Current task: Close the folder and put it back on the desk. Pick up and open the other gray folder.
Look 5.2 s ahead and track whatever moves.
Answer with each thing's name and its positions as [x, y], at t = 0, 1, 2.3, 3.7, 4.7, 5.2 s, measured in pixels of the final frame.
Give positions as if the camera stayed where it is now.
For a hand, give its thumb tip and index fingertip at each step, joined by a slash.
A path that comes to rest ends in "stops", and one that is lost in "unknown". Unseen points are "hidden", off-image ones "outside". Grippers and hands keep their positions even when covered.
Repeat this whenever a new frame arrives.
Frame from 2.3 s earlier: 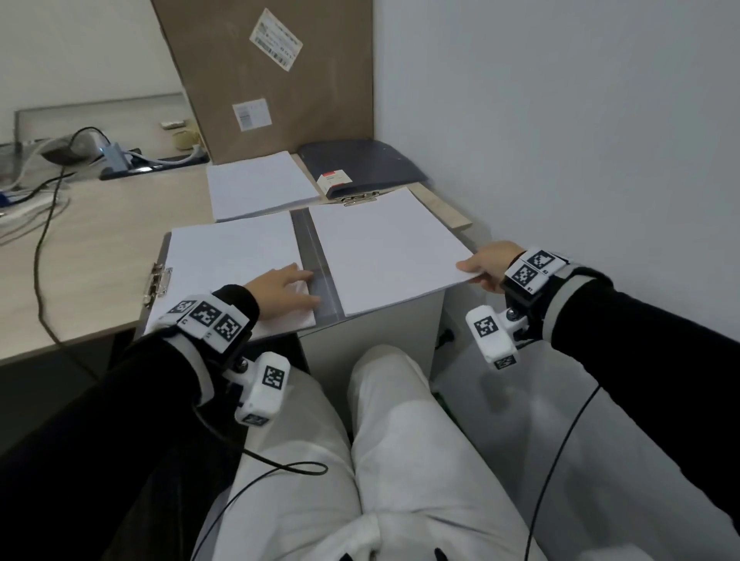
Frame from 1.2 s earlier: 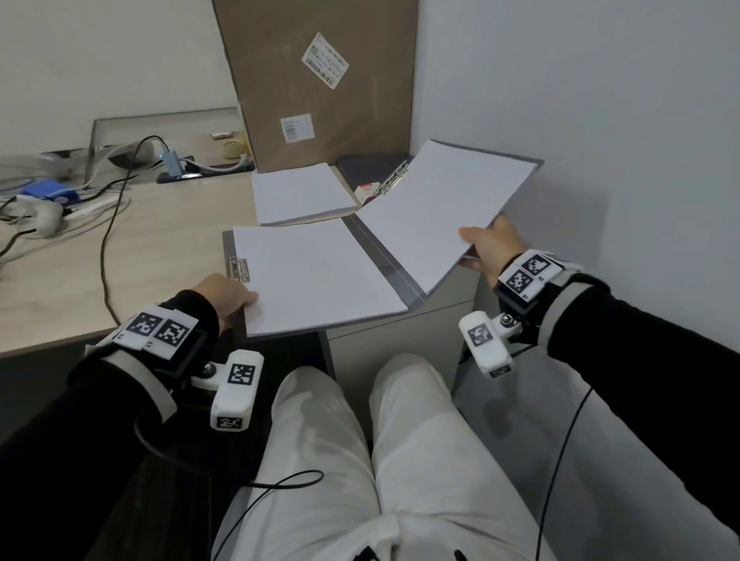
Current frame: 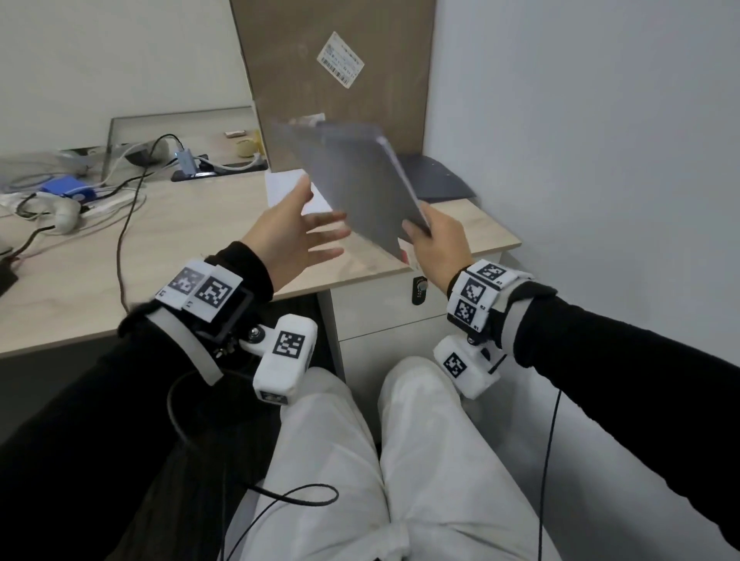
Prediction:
gray folder: [353, 183] [269, 196] [200, 221] [194, 213] stops
gray folder: [434, 178] [434, 178] [434, 178] [410, 177] [443, 252] [424, 221]
left hand: [310, 176]/[325, 193] [219, 226]/[221, 206] [148, 226]/[146, 224] [393, 181]/[394, 182] [396, 257]/[401, 262] [398, 169]/[405, 199]
right hand: [408, 219]/[400, 201] [331, 204]/[324, 194] [242, 213]/[243, 210] [434, 207]/[436, 193] [499, 243]/[508, 245] [492, 103]/[435, 128]

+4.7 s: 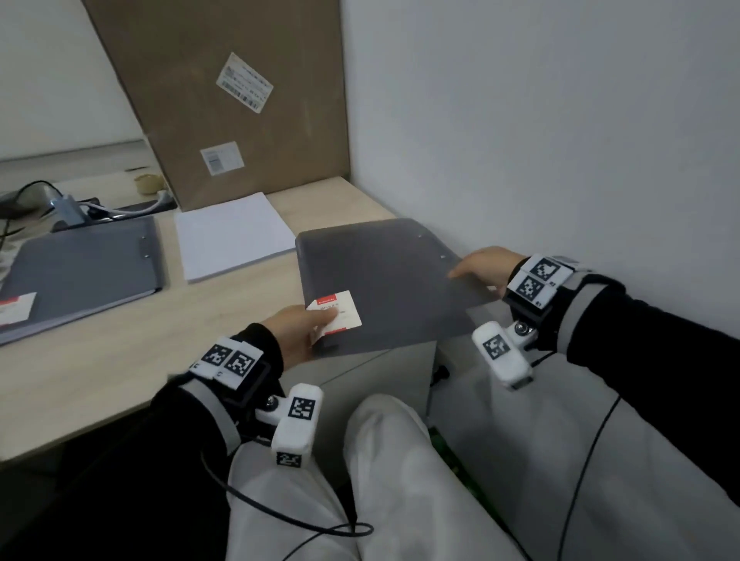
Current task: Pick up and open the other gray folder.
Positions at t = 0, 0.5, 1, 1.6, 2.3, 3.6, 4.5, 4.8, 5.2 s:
gray folder: [387, 283] [362, 266] [269, 325] [317, 325] [338, 320] [341, 332] [341, 356] [340, 357] [345, 364]
left hand: [338, 311]/[344, 315] [323, 228]/[337, 252] [136, 327]/[165, 322] [134, 351]/[140, 343] [190, 378]/[190, 326] [166, 316]/[165, 321] [334, 289]/[325, 262] [335, 293]/[326, 261] [336, 294]/[328, 263]
right hand: [445, 277]/[453, 274] [418, 148]/[358, 176] [211, 334]/[204, 306] [278, 343]/[282, 295] [292, 329]/[288, 282] [280, 342]/[279, 292] [370, 295]/[366, 269] [338, 268]/[336, 239] [328, 277]/[331, 250]

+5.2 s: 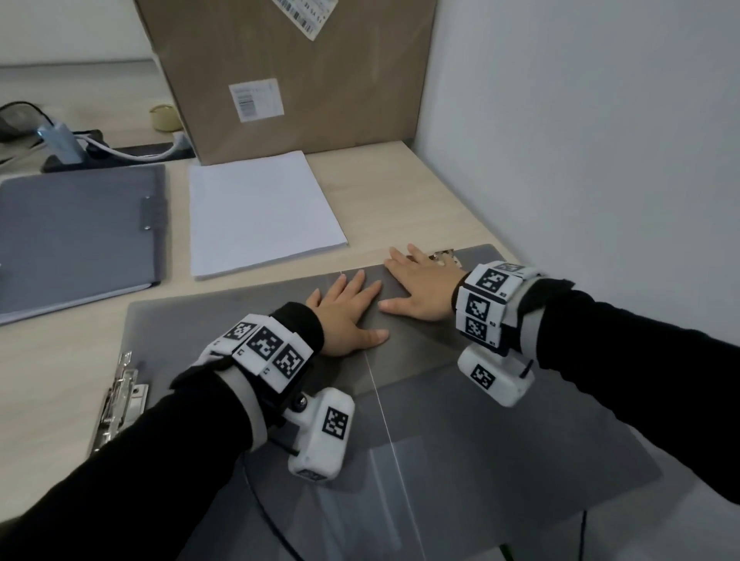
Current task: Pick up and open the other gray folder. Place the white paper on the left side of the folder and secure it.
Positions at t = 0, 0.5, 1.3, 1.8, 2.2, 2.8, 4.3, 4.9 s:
gray folder: [382, 411] [382, 404] [409, 379] [388, 388] [388, 388] [381, 387] [394, 369] [394, 369]
white paper sheets: [262, 213] [262, 213] [262, 213] [262, 213] [262, 213] [262, 213] [265, 205] [246, 174]
left hand: [388, 333]/[380, 279] [387, 334]/[380, 280] [393, 294]/[377, 264] [196, 246]/[184, 244] [211, 263]/[191, 248] [203, 290]/[178, 267] [208, 231]/[193, 222] [180, 235]/[192, 215]
right hand: [379, 303]/[386, 258] [459, 253]/[452, 223] [422, 331]/[426, 284] [321, 267]/[327, 229] [315, 284]/[318, 236] [329, 363]/[341, 284] [312, 282]/[321, 242] [327, 206]/[342, 188]

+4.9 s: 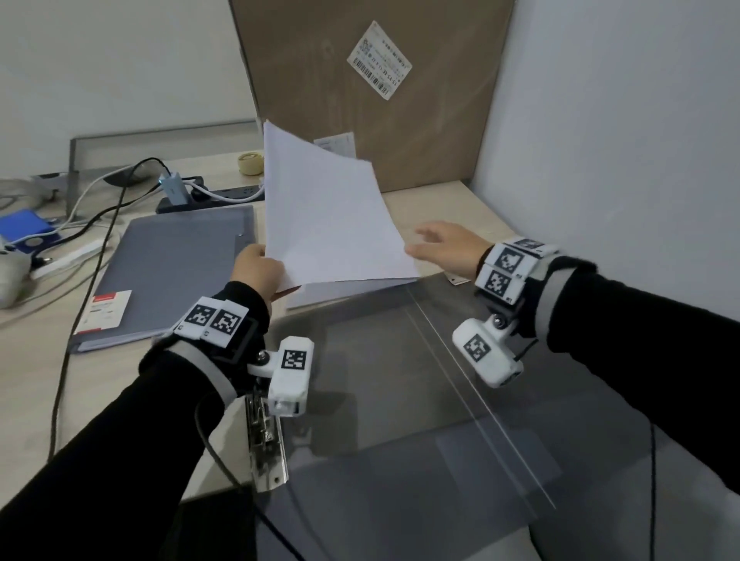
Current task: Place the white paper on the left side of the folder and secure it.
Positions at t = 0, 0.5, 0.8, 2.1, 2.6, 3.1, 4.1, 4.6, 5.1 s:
gray folder: [468, 393] [468, 393] [468, 393] [500, 335] [490, 331] [480, 328] [482, 336] [474, 343] [468, 373]
white paper sheets: [330, 217] [412, 236] [398, 243] [387, 381] [371, 392] [371, 387] [375, 416] stops
left hand: [276, 271]/[285, 253] [326, 329]/[335, 306] [345, 298]/[348, 283] [280, 386]/[285, 388] unknown
right hand: [405, 248]/[416, 230] [484, 258]/[469, 223] [466, 290]/[455, 267] [446, 387]/[449, 379] [437, 390]/[441, 372] [441, 394]/[445, 373] [435, 402]/[449, 346] [437, 392]/[407, 364] [435, 393]/[410, 367]

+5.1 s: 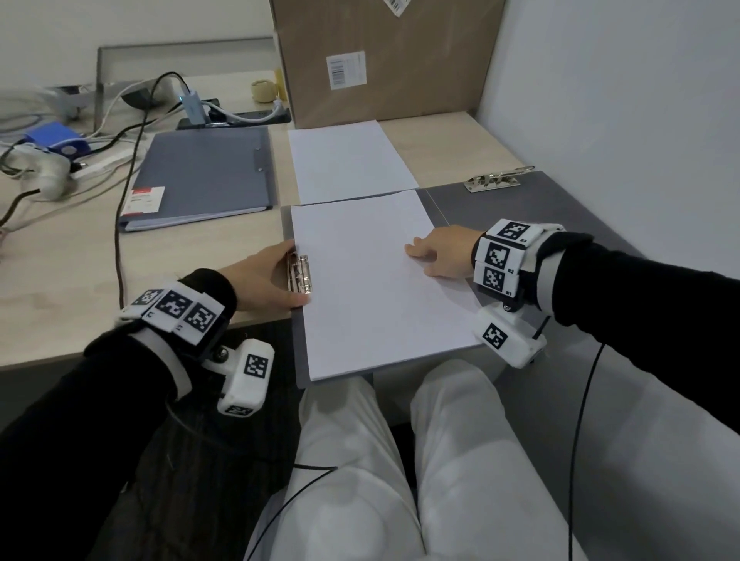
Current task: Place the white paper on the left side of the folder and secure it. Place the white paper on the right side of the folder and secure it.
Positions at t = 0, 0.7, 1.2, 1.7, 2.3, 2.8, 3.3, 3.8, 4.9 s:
gray folder: [460, 260] [476, 278] stops
white paper sheets: [376, 281] [370, 260] stops
white paper sheets: [349, 161] [349, 161] [352, 133] [349, 105] [414, 87] [498, 148] [573, 237] [529, 268] [534, 277]
left hand: [314, 303]/[301, 249] [297, 201]/[293, 199] [318, 168]/[304, 177] [314, 144]/[311, 132] [370, 163]/[375, 143] [426, 183]/[426, 189] [475, 271]/[465, 228] [443, 229]/[432, 235] [448, 242]/[453, 243]
right hand: [431, 262]/[410, 248] [407, 220]/[401, 202] [404, 186]/[394, 192] [396, 157]/[402, 170] [453, 160]/[446, 149] [544, 186]/[536, 177] [650, 251]/[639, 230] [585, 281]/[585, 276] [604, 266]/[608, 261]

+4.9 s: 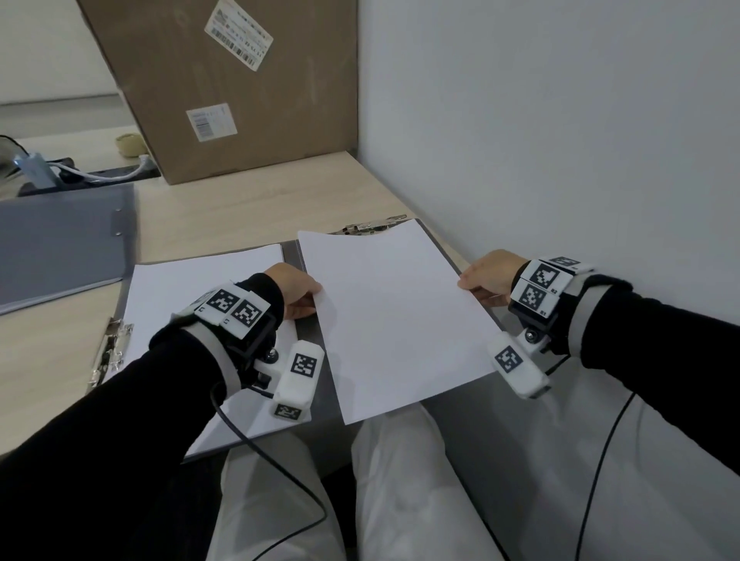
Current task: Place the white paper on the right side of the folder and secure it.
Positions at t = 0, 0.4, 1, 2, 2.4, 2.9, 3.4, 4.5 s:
white paper sheets: [397, 315] [390, 307] [389, 305] [391, 293] [391, 305] [395, 319] [399, 321] [397, 331]
left hand: [320, 289]/[321, 291] [315, 286]/[317, 287] [327, 281]/[302, 263] [433, 386]/[438, 315] [390, 282]/[387, 258] [325, 278]/[328, 258] [323, 288]/[328, 258] [345, 219]/[351, 195]
right hand: [465, 290]/[465, 285] [458, 282]/[455, 276] [458, 274]/[464, 274] [496, 324]/[490, 313] [467, 265]/[460, 253] [390, 237]/[407, 223] [358, 231]/[359, 194] [371, 262]/[384, 230]

